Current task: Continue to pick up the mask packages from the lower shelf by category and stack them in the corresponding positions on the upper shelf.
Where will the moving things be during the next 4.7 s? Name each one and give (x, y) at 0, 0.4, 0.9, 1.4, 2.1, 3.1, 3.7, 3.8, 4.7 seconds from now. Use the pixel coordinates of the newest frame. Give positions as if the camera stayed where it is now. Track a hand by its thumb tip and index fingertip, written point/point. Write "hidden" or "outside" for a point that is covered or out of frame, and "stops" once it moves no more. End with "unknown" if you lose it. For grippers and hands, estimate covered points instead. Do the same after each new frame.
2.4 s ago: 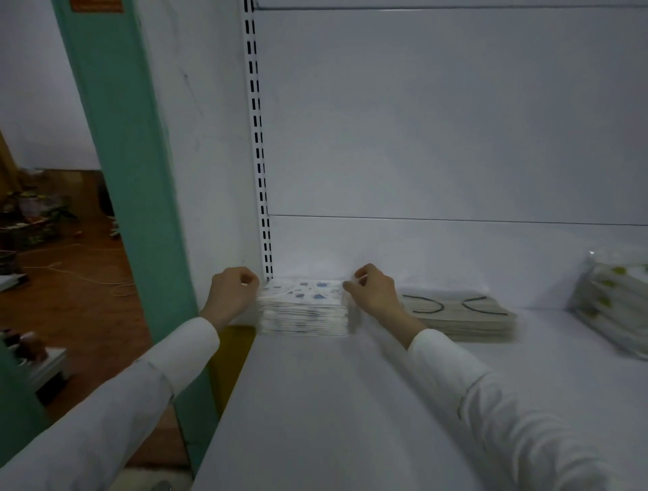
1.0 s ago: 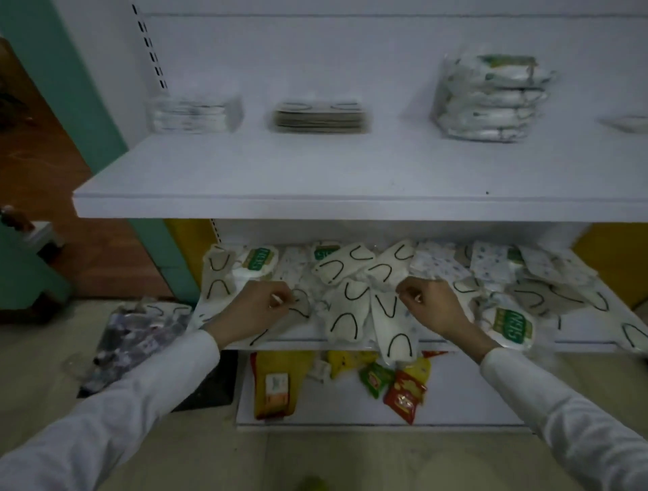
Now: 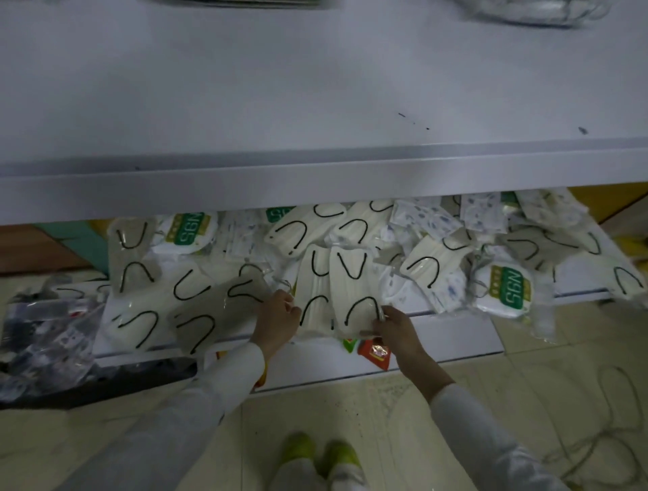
cream mask pack with black loops: (356, 290) (367, 282) (304, 286) (225, 300) (259, 290) hidden hidden hidden hidden
cream mask pack with black loops: (306, 226) (306, 226) (306, 226) (306, 234) (306, 250) (331, 294) outside outside outside
left hand: (294, 307)/(292, 302) (302, 306)/(302, 308) (289, 289)/(291, 284) (203, 309)/(207, 289) (245, 308)/(241, 280) (300, 291)/(271, 250) outside outside (155, 5)/(142, 13)
right hand: (376, 326)/(367, 317) (396, 308)/(393, 306) (314, 297)/(321, 310) (297, 233)/(291, 239) (322, 265)/(334, 264) (370, 304)/(377, 306) outside outside (433, 11)/outside

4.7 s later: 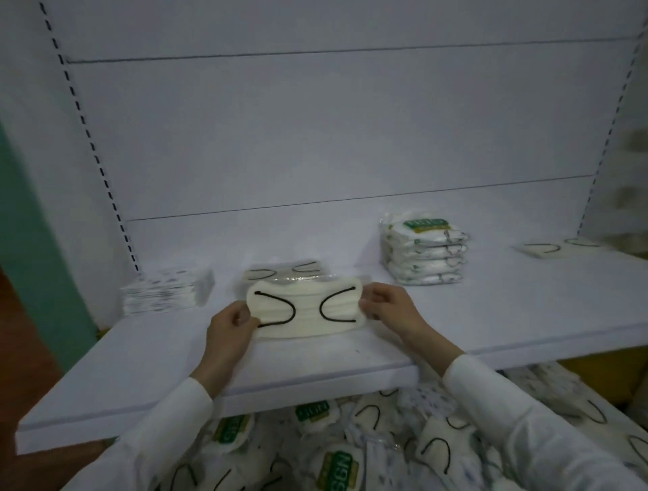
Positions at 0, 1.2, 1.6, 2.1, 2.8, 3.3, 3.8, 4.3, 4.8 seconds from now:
cream mask pack with black loops: (306, 307) outside (568, 232) (556, 242) stops
left hand: (256, 320)/(251, 325) (607, 268)/(593, 257) (537, 233)/(535, 226) (535, 242)/(534, 245) (568, 242)/(561, 242) outside (621, 440)/(633, 441) (605, 473)/(623, 473) (617, 464)/(630, 464)
right hand: (362, 306)/(359, 303) outside (615, 225)/(615, 215) (589, 230)/(589, 231) (635, 227)/(624, 219) outside outside (635, 447)/(644, 438) (637, 456)/(637, 454)

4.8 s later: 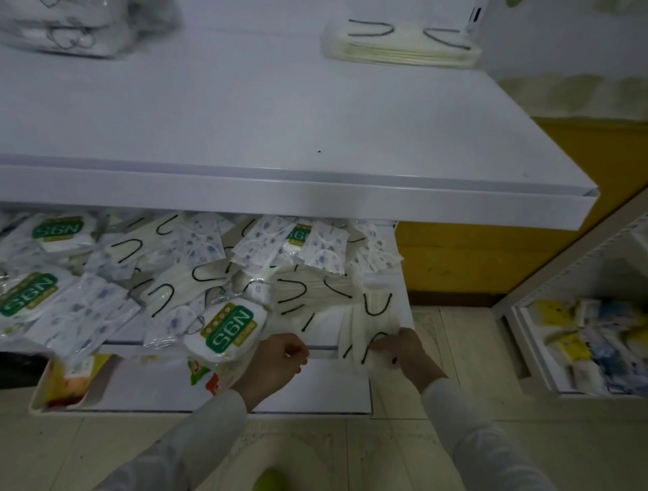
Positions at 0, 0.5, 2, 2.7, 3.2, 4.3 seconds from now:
cream mask pack with black loops: (377, 324) (389, 331) (176, 324) (194, 329) (205, 323) hidden
cream mask pack with black loops: hidden hidden hidden (302, 309) (320, 303) (313, 293)
left hand: (299, 352)/(308, 356) (304, 350)/(308, 357) (158, 318)/(161, 303) (178, 323)/(185, 312) (191, 316)/(195, 305) (304, 279)/(303, 269)
right hand: (368, 347)/(379, 344) (396, 345)/(397, 342) (304, 314)/(304, 322) (310, 305)/(317, 306) (338, 298)/(331, 307) (354, 307)/(392, 270)

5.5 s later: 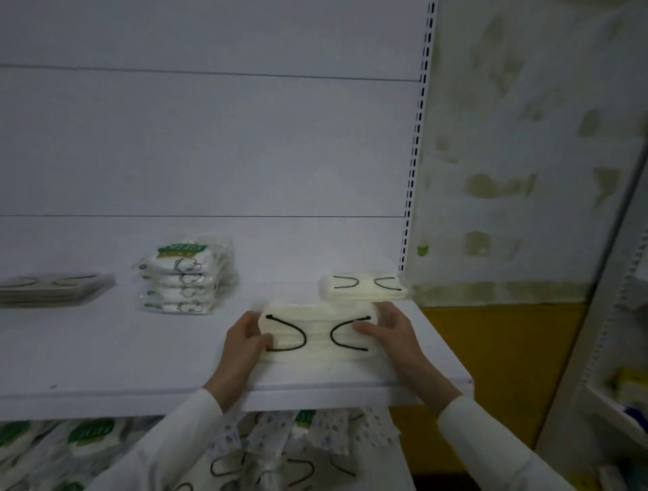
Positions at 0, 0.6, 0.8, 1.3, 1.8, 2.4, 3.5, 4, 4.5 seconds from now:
cream mask pack with black loops: (318, 333) (331, 321) (353, 293) (367, 275) (361, 279) stops
left hand: (275, 342)/(274, 326) (274, 322)/(280, 323) (301, 293)/(303, 287) (327, 271)/(331, 274) (322, 273)/(325, 277) (298, 301)/(299, 295) outside outside outside
right hand: (352, 326)/(362, 309) (388, 325)/(386, 318) (407, 298)/(408, 285) (407, 269)/(406, 270) (393, 277)/(397, 276) (385, 284)/(390, 275) outside outside (304, 468)/(299, 471)

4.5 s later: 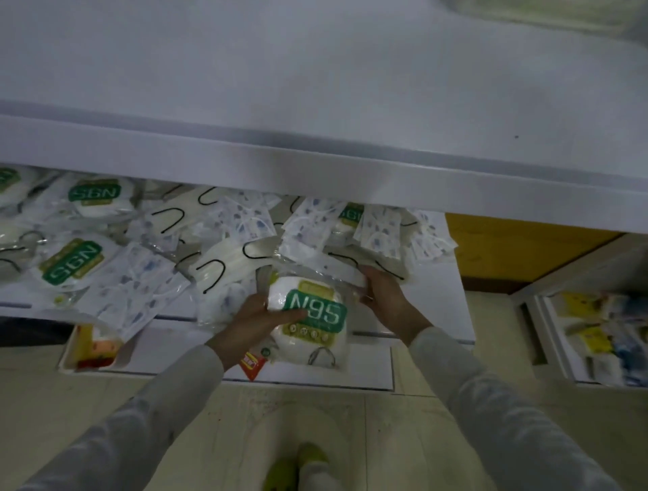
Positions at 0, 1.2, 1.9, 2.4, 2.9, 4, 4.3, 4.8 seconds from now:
green-label N95 mask pack: (310, 317) (270, 299) hidden hidden outside outside outside outside
green-label N95 mask pack: (349, 218) (400, 329) (318, 326) hidden outside outside outside outside
left hand: (305, 311)/(305, 300) (249, 282)/(257, 276) (293, 357)/(296, 261) unknown
right hand: (357, 271)/(353, 274) (444, 268)/(423, 260) (361, 188)/(355, 188) unknown

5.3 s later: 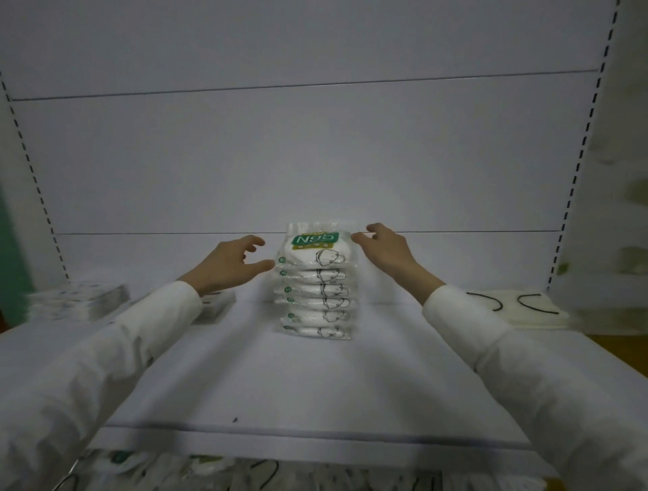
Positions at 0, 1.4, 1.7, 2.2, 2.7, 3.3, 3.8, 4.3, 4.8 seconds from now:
blue-patterned white mask pack: hidden (466, 474) (466, 474) (466, 474) (466, 474) (462, 471) (460, 485) outside outside
left hand: (275, 260)/(265, 242) outside outside outside outside outside outside outside outside
right hand: (353, 230)/(368, 225) outside outside outside outside (461, 489)/(479, 489) outside/(466, 489) outside outside

